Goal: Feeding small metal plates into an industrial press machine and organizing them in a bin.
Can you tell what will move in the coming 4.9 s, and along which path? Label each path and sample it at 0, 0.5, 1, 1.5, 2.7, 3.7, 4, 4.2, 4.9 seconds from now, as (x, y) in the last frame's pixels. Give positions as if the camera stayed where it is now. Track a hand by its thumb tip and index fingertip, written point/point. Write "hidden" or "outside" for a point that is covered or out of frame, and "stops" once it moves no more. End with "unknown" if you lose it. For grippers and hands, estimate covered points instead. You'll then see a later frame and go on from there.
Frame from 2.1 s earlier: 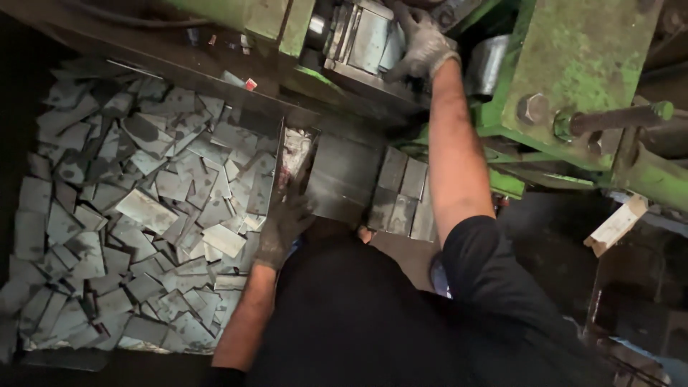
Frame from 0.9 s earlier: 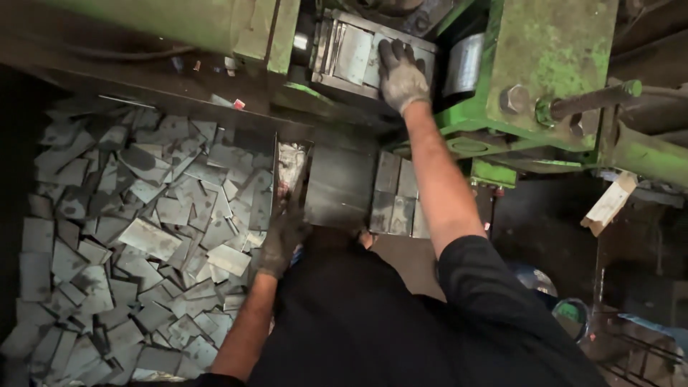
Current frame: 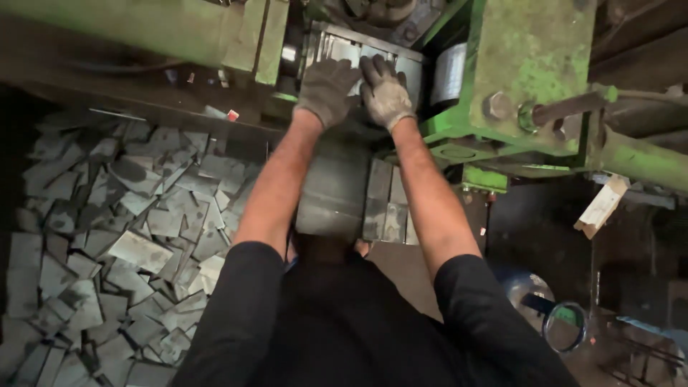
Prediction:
left hand: (356, 97)/(357, 66) (348, 93)/(345, 63) (341, 92)/(340, 57) (352, 103)/(346, 62) (420, 149)/(411, 122) (360, 302)/(352, 290) (351, 299)/(346, 290) (345, 301)/(342, 289) (398, 226)/(390, 208)
right hand: (362, 85)/(365, 56) (362, 90)/(364, 56) (357, 79)/(363, 49) (354, 182)/(365, 159) (489, 220)/(484, 216) (458, 220)/(464, 209) (452, 191)/(457, 182) (451, 198)/(457, 191) (445, 200)/(460, 179)

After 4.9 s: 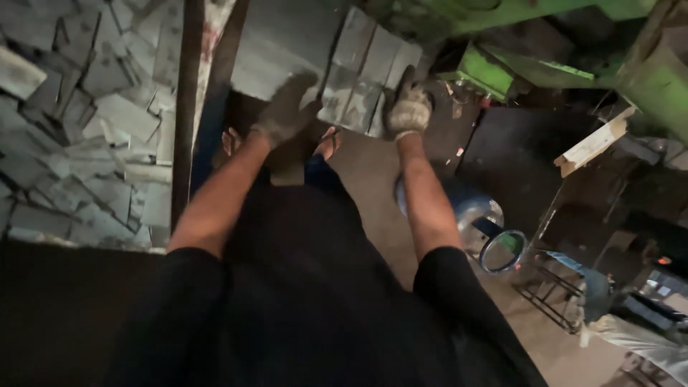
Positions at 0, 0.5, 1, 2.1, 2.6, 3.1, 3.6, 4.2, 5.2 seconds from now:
left hand: (316, 106)/(312, 80) (350, 73)/(340, 38) (352, 71)/(343, 39) (51, 225)/(9, 222) (37, 225)/outside outside outside (111, 302)/(103, 309) (28, 71)/outside
right hand: (390, 94)/(417, 71) (404, 102)/(415, 86) (402, 101)/(422, 84) (224, 154)/(230, 128) (117, 170)/(119, 133) (4, 180)/outside outside (132, 260)/(92, 244) outside

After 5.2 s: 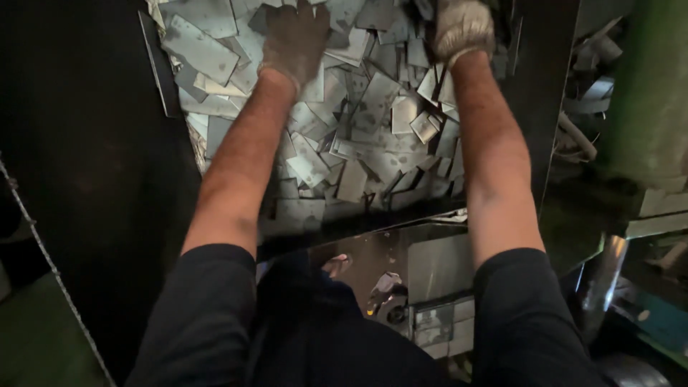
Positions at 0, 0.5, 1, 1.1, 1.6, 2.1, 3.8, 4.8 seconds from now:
small stack of metal plates: hidden hidden (290, 195) (290, 195) (274, 184) (317, 283) (382, 295) (378, 243)
left hand: (319, 35)/(316, 5) (307, 140)/(311, 124) (280, 221)/(270, 191) (286, 212)/(256, 178) (267, 203)/(245, 174) (303, 259)/(325, 238) (389, 312)/(387, 285) (378, 260)/(367, 241)
right hand: (447, 26)/(454, 16) (390, 139)/(385, 103) (337, 217)/(350, 189) (313, 214)/(334, 180) (294, 198)/(298, 178) (335, 310)/(347, 279) outside outside

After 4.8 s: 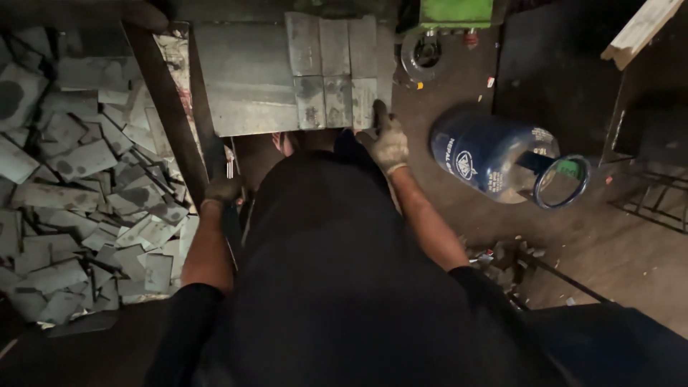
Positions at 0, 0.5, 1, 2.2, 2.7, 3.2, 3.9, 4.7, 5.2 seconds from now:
small stack of metal plates: (230, 169) (237, 170) (238, 186) (238, 167) (238, 167) (252, 133) (282, 119) (283, 117) (356, 96)
stained grey metal plate: hidden hidden hidden hidden hidden (316, 97) (314, 113) (305, 108) (366, 124)
left hand: (242, 176)/(230, 176) (250, 180)/(229, 161) (251, 186)/(242, 180) (247, 174)/(234, 155) (250, 175)/(232, 154) (263, 139)/(251, 110) (295, 118)/(283, 100) (297, 122)/(281, 98) (371, 117)/(373, 75)
right hand: (357, 130)/(377, 102) (436, 7)/outside unknown

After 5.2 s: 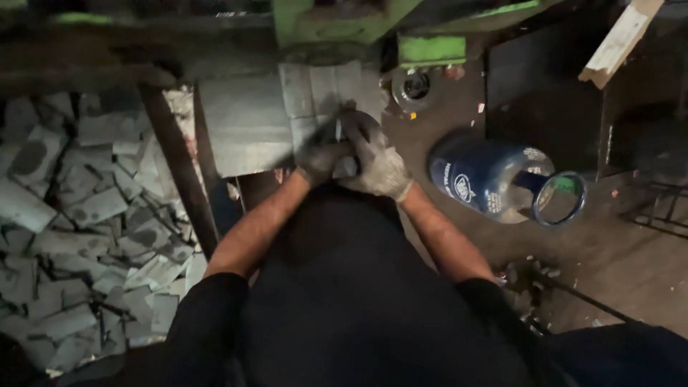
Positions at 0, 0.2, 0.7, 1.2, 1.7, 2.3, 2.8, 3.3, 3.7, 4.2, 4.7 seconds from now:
stained grey metal plate: (346, 157) (398, 116) outside outside hidden hidden hidden hidden hidden hidden hidden
left hand: (354, 150)/(353, 110) (385, 138)/(392, 107) (332, 148)/(332, 127) (345, 147)/(332, 127) (330, 161)/(319, 142) (295, 169)/(286, 153) (294, 181)/(288, 161) (294, 202)/(290, 200) (308, 241)/(292, 246) (202, 298)/(182, 294) (145, 292)/(118, 303)
right hand: (339, 179)/(346, 119) (406, 135)/(409, 86) outside outside outside outside outside (418, 94)/(412, 76) (410, 73)/(402, 68) (330, 178)/(321, 173) (178, 279)/(166, 257)

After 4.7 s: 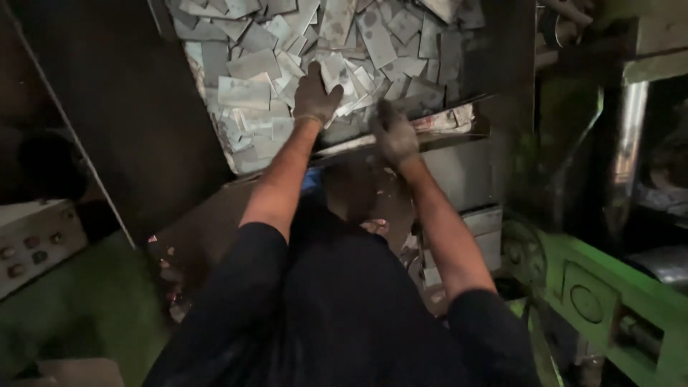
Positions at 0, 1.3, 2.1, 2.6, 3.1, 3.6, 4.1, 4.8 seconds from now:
small stack of metal plates: (334, 73) (506, 169) (573, 243) (473, 136) (480, 128) (576, 166) (580, 185) (548, 171)
left hand: (340, 88)/(318, 64) (501, 130)/(529, 143) (560, 275)/(573, 265) (484, 158)/(483, 111) (489, 151)/(507, 128) (567, 183)/(590, 147) (573, 196)/(596, 162) (542, 186)/(563, 152)
right hand: (370, 119)/(383, 96) (590, 223)/(609, 208) (569, 323)/(662, 278) outside outside (606, 207)/(629, 203) (589, 204)/(628, 194) outside

